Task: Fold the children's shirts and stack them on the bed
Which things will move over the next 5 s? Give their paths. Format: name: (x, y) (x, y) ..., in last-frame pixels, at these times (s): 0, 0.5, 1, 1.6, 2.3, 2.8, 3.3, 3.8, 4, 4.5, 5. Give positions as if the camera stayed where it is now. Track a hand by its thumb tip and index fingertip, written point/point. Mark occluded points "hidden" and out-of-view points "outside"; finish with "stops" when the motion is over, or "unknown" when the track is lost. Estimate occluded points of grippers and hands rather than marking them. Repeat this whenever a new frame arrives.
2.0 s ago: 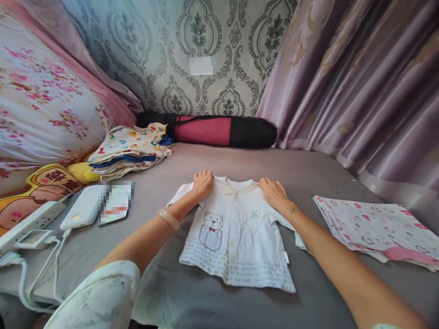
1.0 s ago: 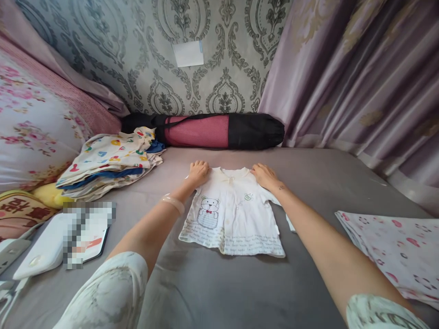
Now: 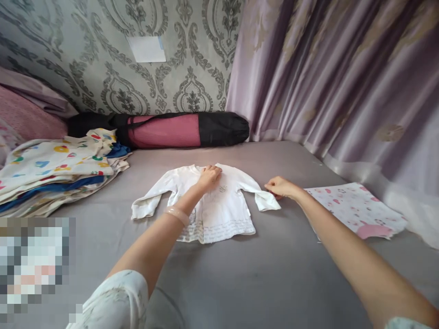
left hand: (219, 176)/(221, 173) (233, 178)/(235, 174) (239, 181)/(235, 172) (236, 179)/(236, 173) (239, 177)/(234, 170) (240, 177)/(234, 169) (184, 185)/(182, 177) (149, 204)/(138, 206) (153, 204)/(142, 208) (136, 194)/(140, 190) (113, 203)/(127, 192)
right hand: (261, 181)/(263, 180) (256, 196)/(257, 193) (278, 183)/(276, 176) (279, 184)/(284, 184) (259, 181)/(255, 176) (261, 182)/(261, 175) (235, 177)/(234, 169) (208, 171)/(213, 165) (206, 172)/(207, 163) (178, 179)/(182, 170) (174, 182)/(181, 171)

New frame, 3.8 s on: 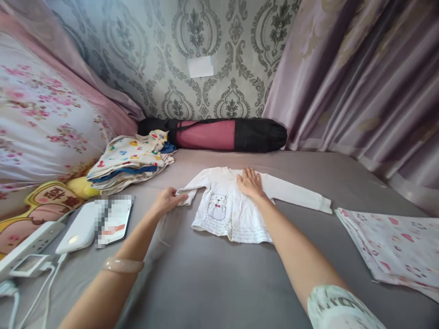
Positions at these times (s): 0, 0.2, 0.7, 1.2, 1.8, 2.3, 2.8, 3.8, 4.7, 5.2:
left hand: (188, 196)/(179, 196) (191, 197)/(182, 198) (179, 186)/(182, 183) (162, 190)/(172, 183) unknown
right hand: (240, 176)/(244, 170) (238, 176)/(239, 168) (212, 179)/(215, 172) (208, 181)/(215, 172) (208, 180)/(214, 172) (209, 177)/(215, 170) (208, 178)/(212, 170) (212, 178)/(211, 170) (283, 216)/(282, 222) (275, 231)/(285, 245)

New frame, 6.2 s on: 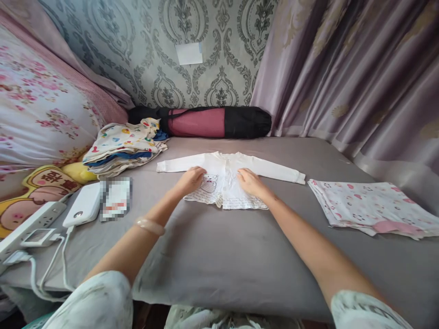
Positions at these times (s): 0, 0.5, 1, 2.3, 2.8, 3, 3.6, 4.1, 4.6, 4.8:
left hand: (203, 175)/(207, 176) (219, 178)/(217, 168) (217, 198)/(217, 184) (226, 200)/(223, 204) (212, 191)/(217, 188) (217, 187)/(214, 177) (216, 184)/(214, 176) (215, 183)/(211, 174) (211, 186)/(205, 176) (219, 179)/(215, 174)
right hand: (241, 175)/(238, 175) (232, 174)/(234, 165) (229, 204)/(227, 189) (236, 187)/(238, 197) (226, 196)/(224, 196) (219, 192)/(222, 179) (235, 183)/(237, 172) (240, 183)/(242, 174) (244, 188)/(246, 178) (239, 180)/(240, 173)

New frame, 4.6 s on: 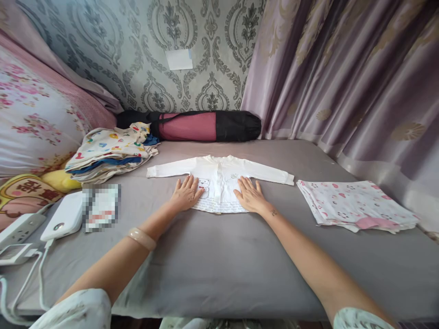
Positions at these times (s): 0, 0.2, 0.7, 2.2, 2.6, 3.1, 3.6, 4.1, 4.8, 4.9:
white baby shirt with bear print: (219, 183) (219, 183) (219, 183) (221, 187) (224, 182) (229, 176) (229, 177) (224, 181) (223, 184) (224, 185)
left hand: (202, 189)/(197, 180) (211, 182)/(207, 177) (216, 165)/(213, 160) (241, 172)/(243, 165) (246, 172)/(244, 163) (249, 175)/(246, 160) (237, 163)/(235, 157) (214, 154)/(214, 165) (207, 162)/(212, 160) (207, 163)/(210, 162)
right hand: (235, 190)/(238, 180) (230, 183)/(232, 176) (226, 165)/(229, 159) (284, 173)/(285, 173) (284, 155)/(287, 157) (263, 137)/(266, 141) (245, 144)/(247, 144) (228, 154)/(226, 155) (238, 165)/(236, 160) (236, 167)/(235, 161)

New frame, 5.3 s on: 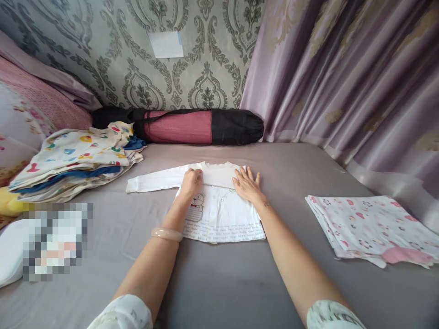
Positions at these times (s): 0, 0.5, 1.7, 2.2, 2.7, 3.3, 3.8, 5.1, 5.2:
white baby shirt with bear print: (219, 201) (220, 200) (217, 200) (217, 200) (217, 200) (217, 200) (217, 200) (212, 200) (210, 200)
left hand: (198, 178)/(202, 172) (198, 177)/(199, 176) (215, 179)/(209, 170) (215, 179)/(203, 169) (215, 177)/(198, 169) (212, 176)/(199, 169) (200, 170)/(194, 168) (130, 156)/(132, 160) (135, 150)/(136, 154)
right hand: (234, 179)/(235, 170) (235, 178)/(241, 169) (220, 179)/(224, 169) (228, 175)/(234, 167) (231, 174)/(238, 167) (223, 172)/(229, 164) (223, 172)/(229, 164) (177, 181)/(186, 169) (175, 184)/(186, 168)

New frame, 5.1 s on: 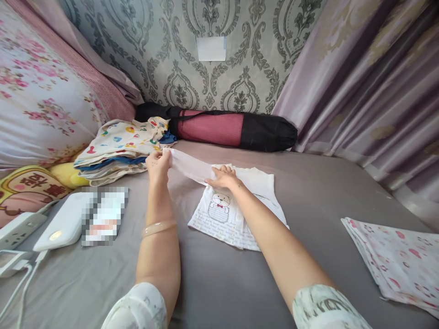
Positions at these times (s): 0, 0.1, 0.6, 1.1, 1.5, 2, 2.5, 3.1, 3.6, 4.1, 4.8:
left hand: (169, 151)/(169, 154) (175, 146)/(173, 149) (221, 148)/(216, 153) (245, 166)/(244, 172) (215, 166)/(219, 159) (216, 180)/(221, 169) (235, 174)/(236, 167) (231, 176)/(227, 169) (229, 174)/(220, 168) (232, 175)/(227, 164) (239, 180)/(239, 170)
right hand: (205, 180)/(213, 169) (203, 182)/(212, 168) (241, 166)/(234, 169) (258, 170)/(245, 171) (248, 177)/(248, 172) (257, 184)/(258, 169) (235, 184)/(234, 172) (241, 182)/(240, 173) (255, 182)/(254, 174) (256, 180)/(255, 171) (246, 183)/(245, 172)

